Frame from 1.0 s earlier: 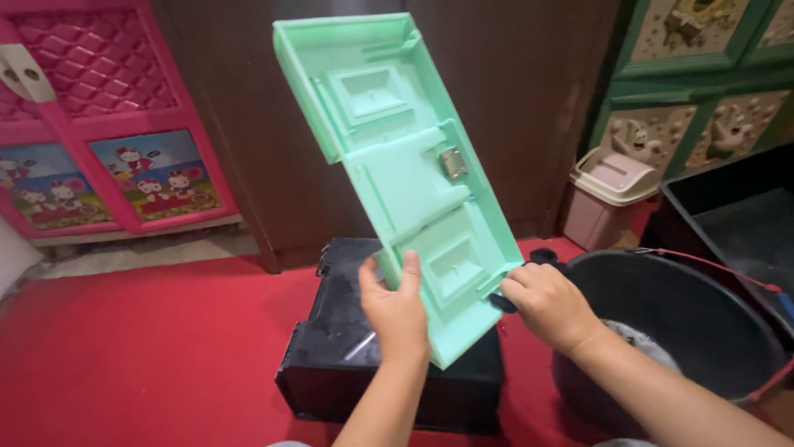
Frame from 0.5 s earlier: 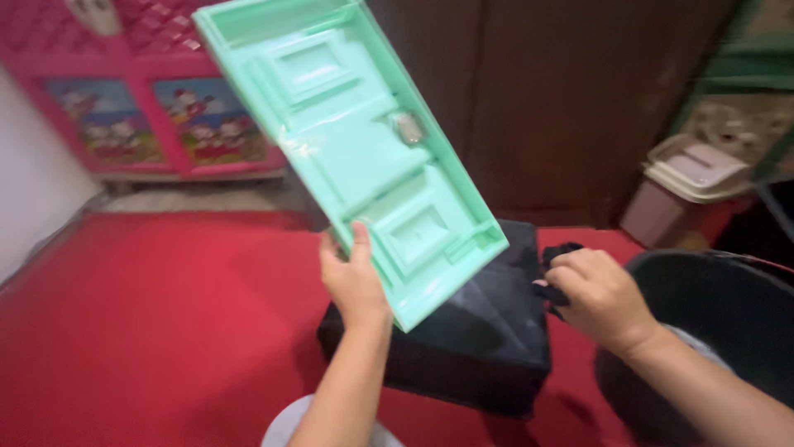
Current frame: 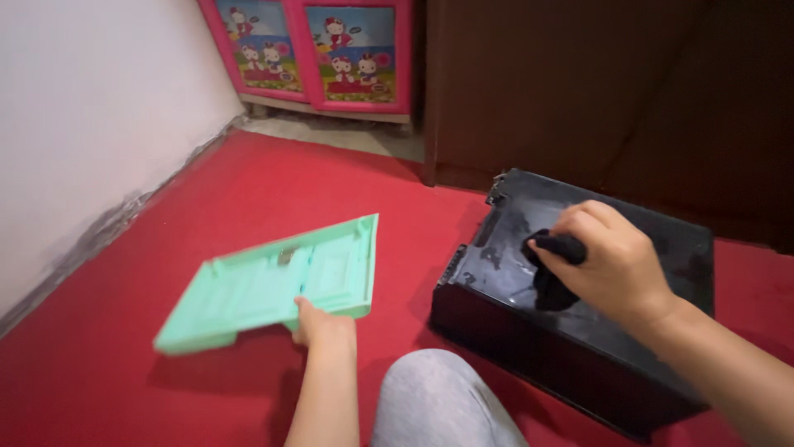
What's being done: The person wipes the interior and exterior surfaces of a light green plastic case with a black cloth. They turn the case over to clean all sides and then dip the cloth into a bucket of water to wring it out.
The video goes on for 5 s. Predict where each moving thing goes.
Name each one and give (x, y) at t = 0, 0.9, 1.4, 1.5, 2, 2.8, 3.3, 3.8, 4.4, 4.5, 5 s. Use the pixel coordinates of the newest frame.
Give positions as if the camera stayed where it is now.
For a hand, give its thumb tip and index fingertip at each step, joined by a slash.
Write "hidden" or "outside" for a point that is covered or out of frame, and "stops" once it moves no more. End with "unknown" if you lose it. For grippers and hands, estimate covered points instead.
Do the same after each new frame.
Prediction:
light green plastic drawer panel: (275, 286) (523, 302) stops
black cloth: (552, 267) (655, 276) outside outside outside outside outside outside outside outside outside
left hand: (294, 292)/(298, 292) (418, 220)/(415, 219) (762, 89)/(754, 129) outside outside outside outside (656, 269)/(612, 204) outside outside outside
right hand: (538, 246)/(559, 233) (637, 248)/(662, 240) outside outside outside outside outside (786, 363)/outside outside outside outside

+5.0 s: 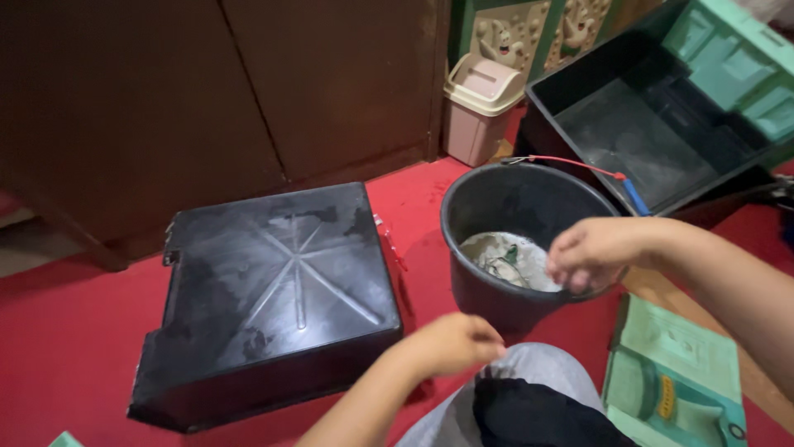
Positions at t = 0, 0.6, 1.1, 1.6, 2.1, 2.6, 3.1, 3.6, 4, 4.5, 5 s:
green and white striped rag: (502, 263) (497, 266) (527, 243) (538, 200) (530, 212) (518, 208) (551, 196) (541, 202) (532, 204) (531, 207) (546, 209)
left hand: (503, 354)/(500, 348) (461, 243)/(465, 235) (503, 222)/(503, 218) (512, 209)/(532, 214) (502, 216)/(518, 214) (500, 212)/(520, 208) (547, 185)/(548, 196) (561, 214)/(550, 221) (540, 232)/(510, 210) (526, 228)/(510, 203) (525, 232)/(519, 203)
right hand: (552, 270)/(552, 282) (517, 280)/(500, 264) (502, 263)/(496, 261) (543, 191)/(545, 194) (536, 237)/(511, 219) (531, 223)/(514, 208) (545, 165)/(532, 184) (517, 185)/(516, 188) (505, 202)/(505, 205) (508, 197)/(513, 200) (519, 207)/(520, 208)

